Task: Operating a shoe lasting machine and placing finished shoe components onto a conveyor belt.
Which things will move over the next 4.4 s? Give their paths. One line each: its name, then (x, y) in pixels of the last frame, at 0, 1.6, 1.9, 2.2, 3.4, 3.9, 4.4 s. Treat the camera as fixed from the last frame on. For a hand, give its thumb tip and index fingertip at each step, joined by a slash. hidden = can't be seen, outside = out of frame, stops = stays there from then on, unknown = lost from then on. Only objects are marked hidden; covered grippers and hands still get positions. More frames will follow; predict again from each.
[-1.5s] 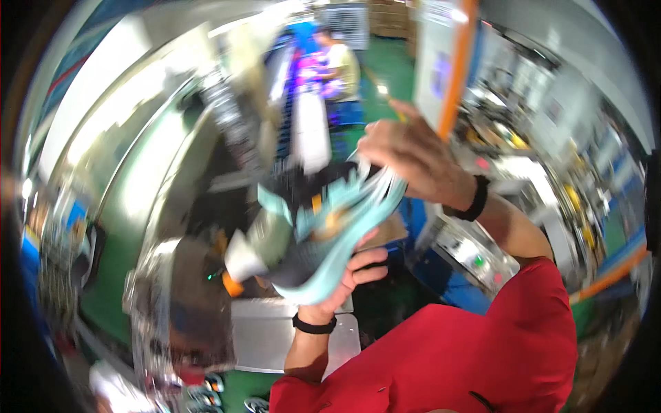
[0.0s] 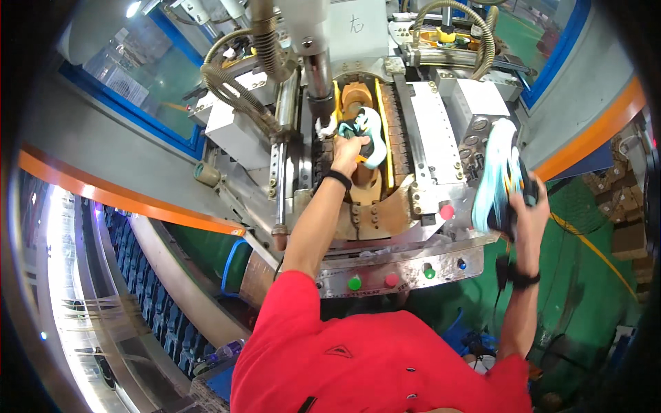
black and turquoise sneaker: (503, 181) (355, 142) (355, 142) (355, 142) hidden hidden hidden
black and turquoise sneaker: (366, 137) (294, 354) (301, 382) (313, 397) outside stops
left hand: (366, 137)/(362, 136) (300, 373)/(295, 365) (312, 390)/(307, 384) (323, 402)/(320, 397) outside outside outside
right hand: (514, 193)/(527, 175) (337, 278)/(335, 272) (298, 375)/(283, 376) unknown

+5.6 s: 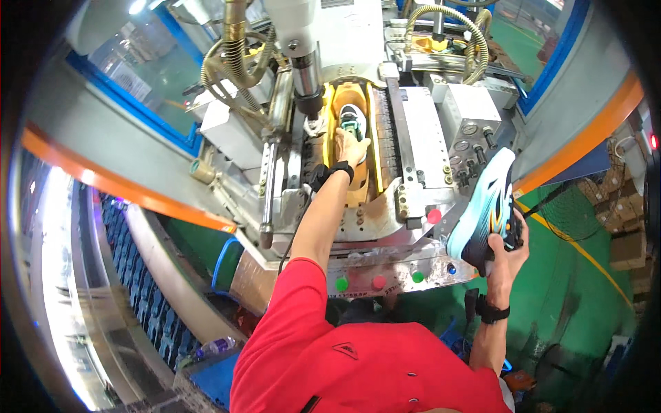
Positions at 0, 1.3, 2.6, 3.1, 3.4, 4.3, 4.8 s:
black and turquoise sneaker: (490, 212) (345, 140) (345, 140) hidden hidden hidden hidden
black and turquoise sneaker: (352, 125) (251, 324) (307, 410) outside outside outside outside
black and turquoise sneaker: hidden hidden outside outside hidden outside (296, 268)
left hand: (366, 140)/(335, 127) (246, 336)/(249, 334) (312, 402)/(314, 401) outside outside outside (299, 305)/(276, 272)
right hand: (495, 235)/(510, 210) (317, 259)/(314, 256) (233, 305)/(225, 300) unknown

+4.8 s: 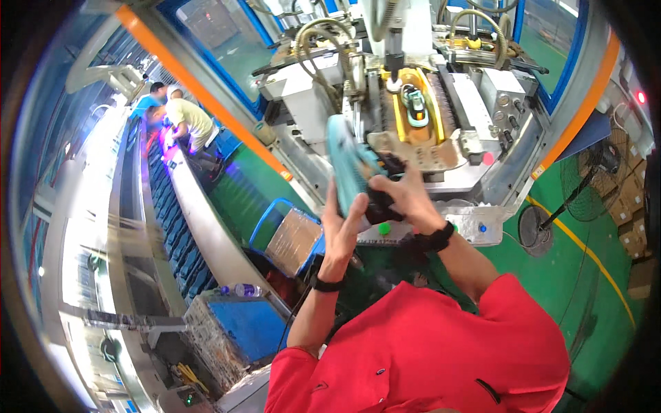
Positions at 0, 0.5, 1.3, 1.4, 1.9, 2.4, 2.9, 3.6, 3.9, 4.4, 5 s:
black and turquoise sneaker: (360, 170) (498, 147) (404, 108) (407, 111) (394, 108) (394, 108) hidden hidden hidden hidden hidden
black and turquoise sneaker: (415, 105) (401, 97) (317, 164) (301, 190) (307, 275) (323, 381) outside outside stops
black and turquoise sneaker: hidden hidden hidden hidden hidden hidden (127, 396) outside outside (203, 334) (454, 146)
left hand: (361, 196)/(341, 176) (414, 113)/(389, 106) (319, 219)/(311, 207) (307, 238)/(300, 229) (326, 292)/(321, 289) (336, 374)/(335, 374) outside (304, 398)/(304, 394) (266, 400)/(267, 388) (195, 364)/(203, 327) (418, 131)/(406, 129)
right hand: (372, 182)/(377, 160) (505, 157)/(517, 141) (402, 99)/(412, 92) (402, 103)/(415, 94) (364, 219)/(362, 216) (322, 218)/(318, 214) (123, 375)/(123, 390) outside unknown

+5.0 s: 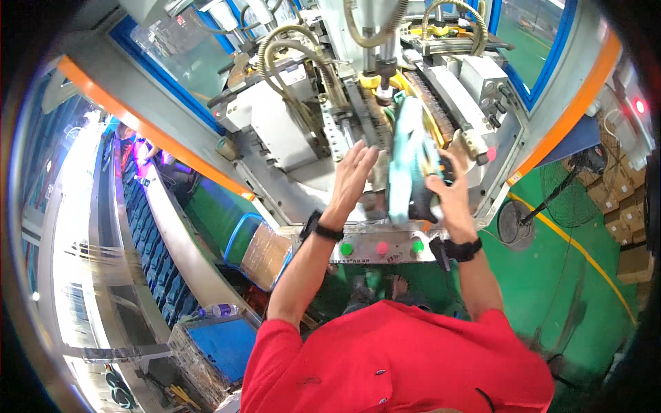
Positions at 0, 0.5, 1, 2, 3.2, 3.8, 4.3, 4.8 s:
black and turquoise sneaker: (416, 163) (500, 169) (385, 110) (361, 119) hidden hidden hidden hidden
black and turquoise sneaker: hidden (367, 105) (315, 184) (296, 353) outside outside stops
black and turquoise sneaker: hidden hidden hidden hidden outside outside (227, 303) (433, 167)
left hand: (373, 150)/(363, 144) (375, 120)/(362, 115) (301, 209)/(308, 200) (302, 361)/(304, 357) outside outside/(251, 406) (219, 326)/(225, 299) (382, 148)/(368, 144)
right hand: (425, 179)/(436, 153) (508, 182)/(523, 165) (381, 97)/(393, 91) (340, 234)/(335, 232) outside unknown

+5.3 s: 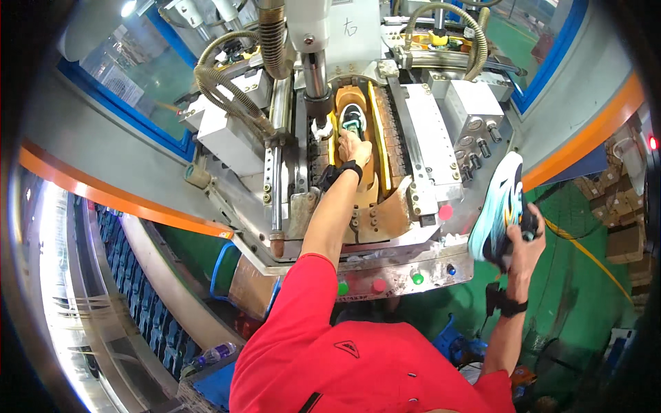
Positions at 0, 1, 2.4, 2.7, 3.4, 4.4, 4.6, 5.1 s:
black and turquoise sneaker: (352, 124) (257, 355) outside outside outside hidden hidden hidden
black and turquoise sneaker: (504, 212) (351, 132) hidden hidden hidden (343, 131) stops
black and turquoise sneaker: hidden hidden outside hidden hidden (275, 343) (319, 311) (338, 271)
left hand: (363, 143)/(343, 132) (278, 358)/(274, 349) outside outside outside (271, 394)/(287, 355) (303, 362)/(337, 328) (319, 318)/(356, 282)
right hand: (514, 225)/(527, 204) (354, 145)/(352, 140) unknown

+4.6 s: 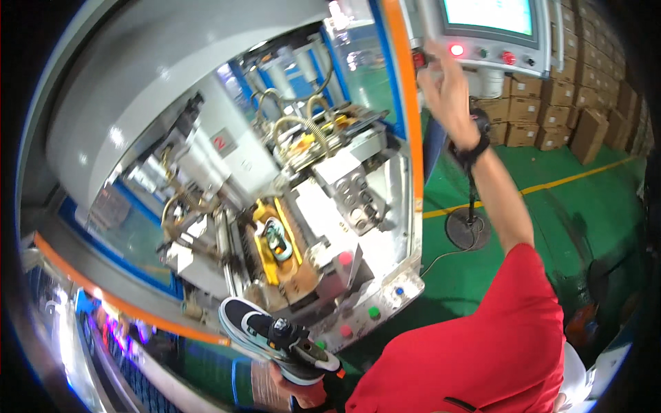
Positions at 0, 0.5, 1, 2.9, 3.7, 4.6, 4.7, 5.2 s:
black and turquoise sneaker: hidden hidden hidden hidden (279, 267) (281, 240) (279, 247) (240, 350)
black and turquoise sneaker: (279, 339) (282, 311) (271, 317) outside (265, 378) (417, 216) (386, 197) (290, 237)
left hand: (267, 363)/(283, 336) (267, 330)/(285, 305) (262, 339)/(273, 308) unknown
right hand: (423, 74)/(430, 46) (471, 11)/outside (442, 50)/(440, 35) outside (273, 386)/(263, 362) (413, 216)/(421, 200) (379, 196)/(384, 182) (274, 231)/(280, 222)

